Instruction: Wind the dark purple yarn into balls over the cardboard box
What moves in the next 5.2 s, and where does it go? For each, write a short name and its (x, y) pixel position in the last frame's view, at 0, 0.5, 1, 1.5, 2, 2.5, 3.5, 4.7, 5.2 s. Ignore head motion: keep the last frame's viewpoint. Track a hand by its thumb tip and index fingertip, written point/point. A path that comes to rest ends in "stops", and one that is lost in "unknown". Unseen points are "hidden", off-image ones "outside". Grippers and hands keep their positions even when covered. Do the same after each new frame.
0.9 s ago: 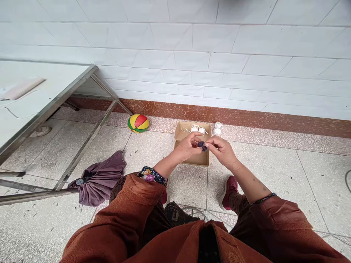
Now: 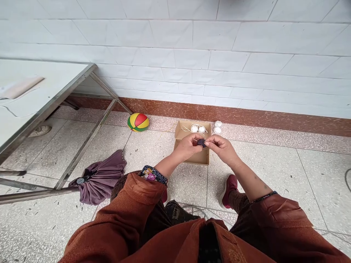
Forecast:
dark purple yarn ball: (201, 142) (204, 142) (203, 146) (205, 142) (202, 141) (208, 146) (209, 148) (203, 143) (208, 144)
left hand: (204, 148)/(203, 142) (204, 146)/(207, 138) (205, 150)/(204, 137) (206, 146)/(206, 139) (206, 145)/(203, 139) (210, 148)/(208, 144) (211, 149)/(207, 146) (207, 146)/(204, 142) (207, 147)/(208, 141)

